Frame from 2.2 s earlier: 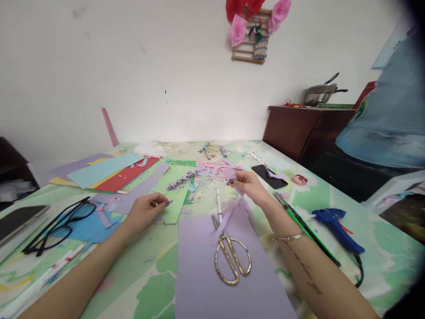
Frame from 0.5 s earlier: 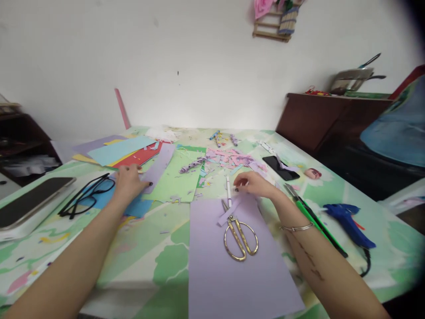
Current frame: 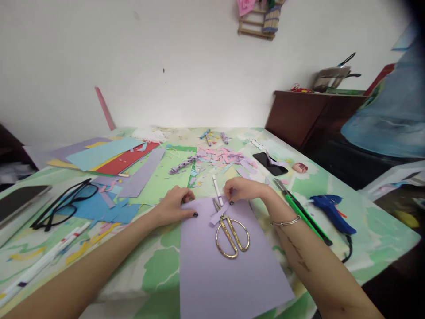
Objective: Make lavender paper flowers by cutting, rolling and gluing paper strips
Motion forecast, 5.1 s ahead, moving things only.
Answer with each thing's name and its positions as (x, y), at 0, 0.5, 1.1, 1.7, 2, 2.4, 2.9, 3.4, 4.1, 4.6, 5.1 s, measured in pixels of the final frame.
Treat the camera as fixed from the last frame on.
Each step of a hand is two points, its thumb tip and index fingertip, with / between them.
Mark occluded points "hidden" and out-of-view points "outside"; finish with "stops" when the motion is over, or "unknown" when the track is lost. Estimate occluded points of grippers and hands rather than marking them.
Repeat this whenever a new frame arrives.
large lavender paper sheet: (229, 257) (209, 243) (167, 224) (171, 225) stops
gold scissors: (230, 231) (230, 231) (180, 204) (220, 198) (227, 203) stops
long lavender paper strip: (272, 161) (272, 161) (272, 161) (272, 161) (272, 161) (272, 157) (202, 166) (194, 168) (197, 173) (194, 161) (189, 159)
short lavender paper offcut: (221, 211) (240, 187) (243, 189) (243, 189) (243, 189) (243, 189) hidden hidden hidden hidden hidden
left hand: (197, 214)/(193, 203) (187, 189)/(181, 191) (162, 179)/(154, 184) (159, 182)/(156, 182) unknown
right hand: (233, 201)/(230, 202) (240, 182)/(232, 182) (185, 221)/(178, 209) (218, 201)/(219, 197) (250, 164)/(252, 162) (262, 152)/(266, 151) (213, 166)/(201, 166) (210, 176)/(201, 169) (201, 187)/(201, 186) (203, 189)/(202, 191) (200, 188)/(202, 187)

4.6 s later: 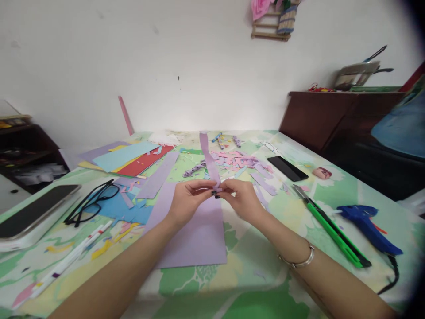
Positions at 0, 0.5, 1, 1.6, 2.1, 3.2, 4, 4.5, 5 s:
long lavender paper strip: (211, 164) (205, 162) (206, 160) (205, 160) (206, 161) (217, 173) (214, 176) (211, 171) (211, 168)
right hand: (218, 193)/(217, 195) (216, 192)/(218, 191) (216, 193)/(220, 193) (216, 192)/(221, 188) (216, 192)/(218, 190) (217, 194)/(216, 194) (219, 199)/(217, 194) (226, 208)/(222, 196) outside

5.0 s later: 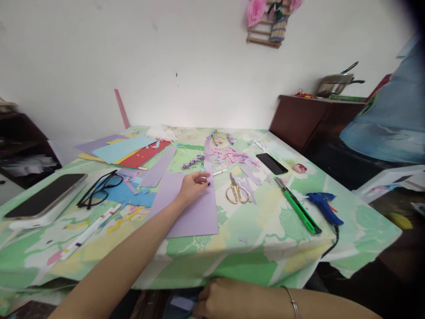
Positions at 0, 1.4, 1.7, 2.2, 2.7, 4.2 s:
left hand: (210, 184)/(210, 176) (211, 178)/(207, 168) (213, 181)/(210, 170) stops
right hand: (205, 318)/outside (217, 176)/(216, 172) (213, 180)/(215, 181) (215, 181)/(216, 180) (214, 181)/(218, 181) (216, 184)/(220, 184)

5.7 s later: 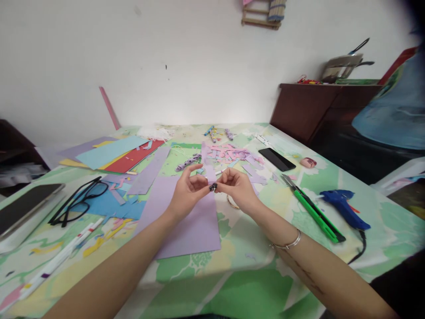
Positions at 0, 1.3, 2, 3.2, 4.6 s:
gold scissors: (232, 200) (232, 200) (237, 195) (229, 192) (222, 199)
long lavender paper strip: (209, 172) (209, 179) (200, 170) (200, 167) (206, 172)
left hand: (215, 186)/(204, 167) (215, 185)/(211, 191) (202, 173)/(199, 177) (199, 180)/(197, 169) (203, 188)/(206, 179)
right hand: (214, 186)/(226, 183) (214, 188)/(223, 186) (233, 188)/(232, 184) (229, 201)/(224, 186) (211, 203)/(217, 208)

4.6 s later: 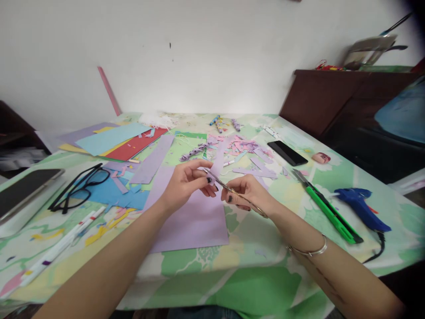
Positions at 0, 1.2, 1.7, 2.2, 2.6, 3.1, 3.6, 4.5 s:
gold scissors: (234, 193) (233, 193) (232, 193) (232, 193) (235, 183) (242, 178) (238, 183) (234, 186)
long lavender paper strip: (216, 163) (217, 164) (217, 164) (217, 164) (207, 169) (213, 172) (209, 170) (206, 172)
left hand: (213, 180)/(216, 170) (212, 181)/(216, 169) (211, 180)/(215, 167) (211, 181)/(215, 166) (210, 174)/(208, 153) (217, 175)/(221, 170) (215, 171)/(207, 171) (214, 174)/(208, 168)
right hand: (223, 197)/(227, 202) (220, 203)/(226, 202) (219, 203)/(224, 203) (218, 204)/(223, 203) (221, 189)/(232, 193) (226, 179)/(233, 186) (223, 188)/(235, 191) (223, 190)/(239, 194)

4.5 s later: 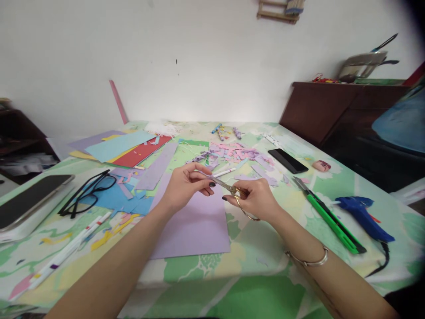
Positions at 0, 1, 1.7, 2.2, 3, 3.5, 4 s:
long lavender paper strip: (209, 179) (224, 194) (215, 177) (209, 171) stops
left hand: (217, 182)/(210, 175) (226, 193)/(223, 185) (218, 178)/(215, 178) (213, 173)/(210, 174) stops
right hand: (225, 197)/(240, 201) (227, 192)/(229, 192) (228, 192)/(235, 196) (226, 192)/(235, 198) stops

